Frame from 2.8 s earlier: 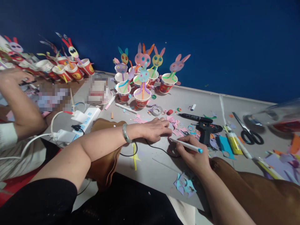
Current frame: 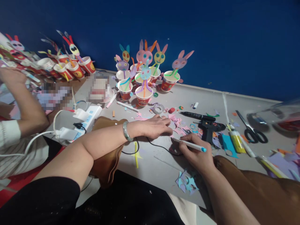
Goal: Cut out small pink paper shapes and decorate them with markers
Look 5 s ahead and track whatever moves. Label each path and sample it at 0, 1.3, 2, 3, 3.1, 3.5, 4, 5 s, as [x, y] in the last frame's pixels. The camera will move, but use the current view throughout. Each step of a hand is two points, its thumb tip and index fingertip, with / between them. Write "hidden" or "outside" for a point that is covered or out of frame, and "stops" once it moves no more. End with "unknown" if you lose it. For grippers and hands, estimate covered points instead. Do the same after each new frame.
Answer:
white marker with blue end: [189, 144] [194, 144] [196, 139] [181, 140] [185, 137] [187, 138] [188, 140] [189, 140]
left hand: [164, 132]/[168, 135] [164, 132]/[169, 135] [161, 134]/[160, 131] [163, 129]/[164, 129] [163, 133]/[164, 133] [163, 132]/[163, 133] [166, 133]/[166, 134] [161, 136]/[159, 139]
right hand: [181, 141]/[182, 143] [185, 140]/[186, 143] [186, 133]/[182, 130] [176, 141]/[170, 134] [179, 139]/[173, 131] [180, 137]/[176, 132] [179, 138]/[175, 135] [181, 138]/[177, 136]

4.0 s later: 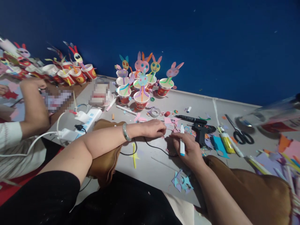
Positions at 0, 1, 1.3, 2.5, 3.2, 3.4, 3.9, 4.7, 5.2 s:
small pink paper cutout: hidden hidden hidden hidden [171, 139] [171, 138] [174, 136] [176, 132] [172, 134]
left hand: [163, 135]/[162, 136] [158, 138]/[156, 140] [162, 136]/[162, 134] [166, 135]/[163, 136] [174, 138]/[171, 141] [174, 136]/[170, 139] [174, 137]/[172, 138] [159, 133]/[161, 131] [170, 134]/[169, 131]
right hand: [174, 139]/[171, 137] [176, 139]/[173, 137] [176, 138]/[173, 136] [174, 139]/[172, 135] [173, 140]/[172, 139] [174, 139]/[173, 139] [176, 137]/[175, 138] [177, 136]/[177, 138] [175, 136]/[175, 138]

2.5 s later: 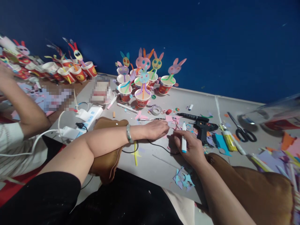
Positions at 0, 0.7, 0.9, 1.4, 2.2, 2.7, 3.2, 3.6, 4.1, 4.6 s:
white marker with blue end: [184, 138] [187, 140] [186, 140] [187, 140] [189, 139] [187, 139] [184, 140] [185, 138] [177, 139] [196, 135]
small pink paper cutout: hidden [172, 136] [173, 136] [175, 134] [178, 130] [173, 131] [171, 133] hidden hidden hidden
left hand: [167, 133]/[164, 134] [176, 136]/[173, 139] [176, 134]/[172, 136] [175, 134]/[173, 135] [161, 131]/[162, 128] [171, 132]/[170, 129] [170, 132]/[166, 132] [166, 132]/[161, 131] [164, 129]/[162, 129] [163, 128]/[162, 129]
right hand: [175, 136]/[173, 133] [174, 138]/[173, 137] [175, 137]/[174, 137] [178, 135]/[176, 135] [178, 134]/[179, 136] [177, 134]/[176, 136] [174, 135]/[176, 138] [172, 137]/[176, 136] [170, 138]/[167, 136] [184, 133]/[184, 132]

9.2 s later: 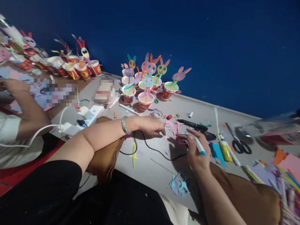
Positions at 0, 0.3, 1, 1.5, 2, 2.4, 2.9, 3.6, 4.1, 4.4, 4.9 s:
white marker with blue end: [197, 142] [190, 144] [179, 144] [178, 145] [176, 145] [177, 146] [174, 147] [172, 146] [173, 148] [172, 148] [192, 148]
small pink paper cutout: [178, 136] [176, 135] hidden hidden hidden hidden [165, 138] stops
right hand: [190, 135]/[187, 129] [181, 138]/[178, 133] [173, 142]/[168, 137] [172, 145]/[168, 138] [172, 143]/[168, 138] [171, 144]/[168, 138] [173, 147]/[166, 139] [172, 146]/[164, 139] [169, 146]/[164, 141] [170, 147]/[164, 142] [181, 140]/[176, 135]

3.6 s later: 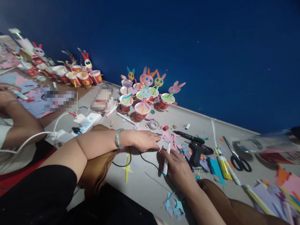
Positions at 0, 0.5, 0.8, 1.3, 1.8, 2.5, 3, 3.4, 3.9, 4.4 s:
white marker with blue end: [167, 159] [168, 161] [167, 161] [186, 163] [183, 160] [182, 161] [182, 162] [179, 161] [176, 162] [175, 161]
left hand: [150, 147]/[154, 150] [152, 148]/[156, 150] [152, 148]/[155, 151] [155, 149]/[157, 150] [153, 147]/[154, 149] [148, 169]/[161, 154] [145, 165]/[159, 155] [145, 164]/[159, 153] stops
right hand: [167, 159]/[159, 151] [164, 159]/[159, 153] [165, 160]/[159, 154] [176, 153]/[171, 147] [172, 153]/[171, 151] [172, 153]/[172, 151] [171, 154]/[171, 153] [169, 154]/[169, 154] [166, 155]/[166, 155] [166, 155]/[166, 154]

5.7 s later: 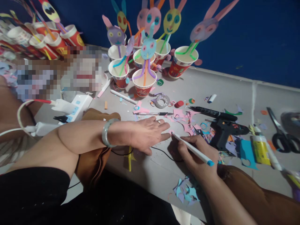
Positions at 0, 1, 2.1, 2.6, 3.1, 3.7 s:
white marker with blue end: [194, 149] [195, 148] [196, 151] [202, 150] [200, 146] [200, 147]
left hand: [151, 151]/[167, 135] [150, 151]/[168, 136] [150, 150]/[167, 136] [151, 149]/[167, 136] [156, 156]/[165, 138] [155, 153]/[165, 136]
right hand: [181, 140]/[182, 141] [182, 139]/[183, 141] [181, 141]/[182, 143] [186, 139]/[187, 137] [186, 137]/[188, 135] [185, 139]/[186, 137]

